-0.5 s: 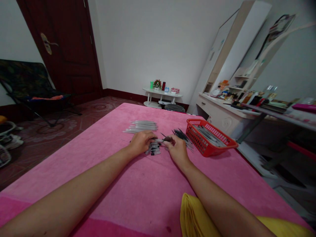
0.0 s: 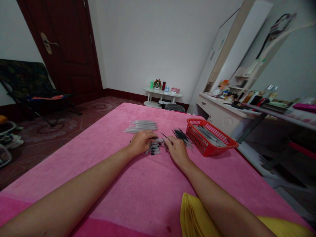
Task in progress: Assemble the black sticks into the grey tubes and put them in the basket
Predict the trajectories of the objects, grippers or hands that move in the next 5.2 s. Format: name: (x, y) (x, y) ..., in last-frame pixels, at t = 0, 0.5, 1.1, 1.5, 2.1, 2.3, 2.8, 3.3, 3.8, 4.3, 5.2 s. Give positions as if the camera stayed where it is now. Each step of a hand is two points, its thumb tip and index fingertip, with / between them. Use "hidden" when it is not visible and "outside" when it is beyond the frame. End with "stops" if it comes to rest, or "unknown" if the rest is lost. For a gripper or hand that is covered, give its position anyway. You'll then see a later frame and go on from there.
grey pen tube: (157, 140) (158, 139) (158, 139) (158, 141) (158, 140) (154, 135) (143, 123) (144, 126) (148, 128) (149, 129) (153, 132)
left hand: (154, 140)/(158, 140) (154, 140)/(158, 140) (154, 140)/(158, 140) (154, 141)/(158, 141) (154, 141)/(159, 142) (151, 136)/(155, 135) (149, 125)/(144, 121) (149, 124)/(144, 123) (152, 125)/(147, 125) (153, 126)/(148, 126) (157, 130)/(150, 127)
right hand: (165, 140)/(165, 145) (165, 140)/(165, 143) (165, 140)/(166, 144) (166, 140)/(167, 146) (166, 139)/(167, 148) (166, 140)/(168, 146) (167, 141)/(165, 140) (166, 139)/(166, 135) (165, 142)/(163, 140) (166, 140)/(164, 140) (166, 143)/(164, 142)

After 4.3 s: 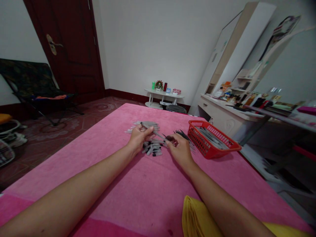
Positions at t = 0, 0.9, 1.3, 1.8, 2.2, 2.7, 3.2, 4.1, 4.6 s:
grey pen tube: (151, 130) (155, 133) (159, 134) (211, 133) hidden hidden hidden hidden hidden
grey pen tube: hidden hidden hidden (141, 133) (142, 136) (147, 134) (147, 135) (152, 136) (136, 122)
left hand: (155, 128)/(150, 127) (159, 131)/(152, 128) (161, 130)/(156, 129) (139, 133)/(141, 132) (139, 136)/(140, 135) (143, 134)/(146, 133) (145, 133)/(148, 132) (150, 135)/(153, 134) (137, 123)/(137, 121)
right hand: (168, 142)/(166, 141) (168, 145)/(166, 144) (170, 142)/(169, 144) (213, 132)/(217, 133) (185, 141)/(183, 139) (178, 142)/(177, 142) (177, 143)/(175, 143) (173, 140)/(172, 135) (170, 146)/(166, 144)

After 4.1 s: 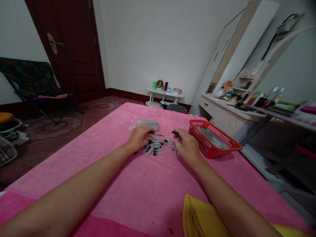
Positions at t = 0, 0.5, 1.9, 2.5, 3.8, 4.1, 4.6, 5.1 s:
grey pen tube: (153, 135) (137, 121) (135, 120) (139, 123) (150, 127) (151, 125) (158, 130) (158, 131)
left hand: (151, 134)/(154, 134) (138, 122)/(137, 121) (135, 122)/(136, 121) (143, 123)/(143, 123) (158, 129)/(154, 131) (158, 127)/(158, 129) (157, 129)/(159, 133) (158, 130)/(159, 134)
right hand: (173, 139)/(173, 134) (171, 145)/(167, 143) (144, 147)/(142, 145) (156, 134)/(153, 132) (156, 131)/(155, 132) (156, 130)/(154, 130) (168, 125)/(167, 125) (165, 129)/(164, 127)

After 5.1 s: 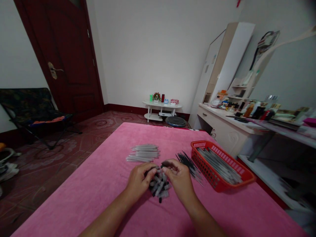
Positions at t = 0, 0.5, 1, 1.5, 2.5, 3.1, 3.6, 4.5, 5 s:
grey pen tube: (157, 169) (156, 170) (157, 171) (156, 172) (156, 172) (152, 171) (146, 162) (141, 158) (145, 160)
left hand: (156, 169)/(159, 172) (157, 170)/(159, 174) (157, 173)/(160, 173) (156, 173)/(160, 175) (156, 176)/(160, 176) (152, 173)/(157, 172) (144, 164)/(148, 160) (139, 154)/(136, 154) (141, 155)/(141, 156)
right hand: (164, 168)/(163, 165) (164, 170)/(161, 169) (162, 170)/(163, 177) (162, 171)/(162, 176) (161, 171)/(162, 179) (160, 172)/(161, 174) (156, 186)/(155, 185) (167, 165)/(168, 164) (167, 165)/(168, 165)

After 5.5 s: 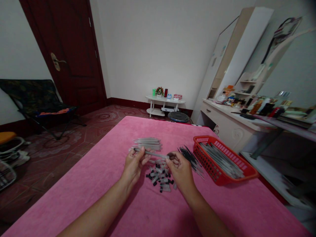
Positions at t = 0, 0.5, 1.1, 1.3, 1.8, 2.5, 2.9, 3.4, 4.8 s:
grey pen tube: (150, 153) (151, 157) (152, 156) (155, 158) (222, 147) hidden hidden hidden hidden
grey pen tube: hidden hidden hidden hidden (140, 150) (144, 155) (136, 147) (138, 148) (144, 163)
left hand: (146, 148)/(144, 148) (147, 151)/(143, 152) (148, 152)/(142, 152) (153, 154)/(148, 153) (133, 146)/(132, 150) (140, 156)/(144, 154) (138, 150)/(138, 147) (138, 151)/(140, 147) (141, 165)/(144, 161)
right hand: (166, 159)/(167, 159) (167, 164)/(165, 163) (166, 162)/(168, 164) (165, 165)/(165, 167) (224, 149)/(226, 151) (169, 167)/(166, 167) (136, 180)/(128, 177) (155, 165)/(152, 167) (190, 169)/(192, 168)

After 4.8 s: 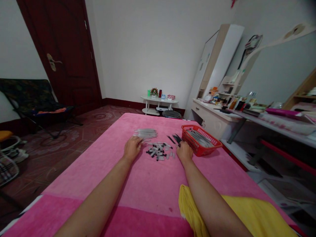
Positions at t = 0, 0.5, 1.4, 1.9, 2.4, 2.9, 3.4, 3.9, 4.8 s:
grey pen tube: (145, 141) (146, 142) (147, 141) (148, 142) (148, 142) (148, 143) (148, 143) (134, 132) (150, 144)
black refill stick: (171, 140) (171, 140) (160, 141) (160, 142) (160, 142) (160, 142) (158, 142) hidden hidden
left hand: (143, 142)/(145, 140) (142, 143)/(145, 141) (144, 144)/(145, 143) (145, 144)/(145, 144) (145, 144)/(145, 145) (146, 144)/(146, 144) (146, 145)/(148, 142) (134, 137)/(136, 133) (147, 146)/(150, 143)
right hand: (178, 146)/(180, 146) (181, 143)/(179, 142) (174, 143)/(171, 143) (173, 142)/(171, 141) (174, 142)/(171, 141) (175, 142)/(171, 140) (166, 143)/(164, 142) (165, 150)/(164, 150) (165, 145)/(164, 143)

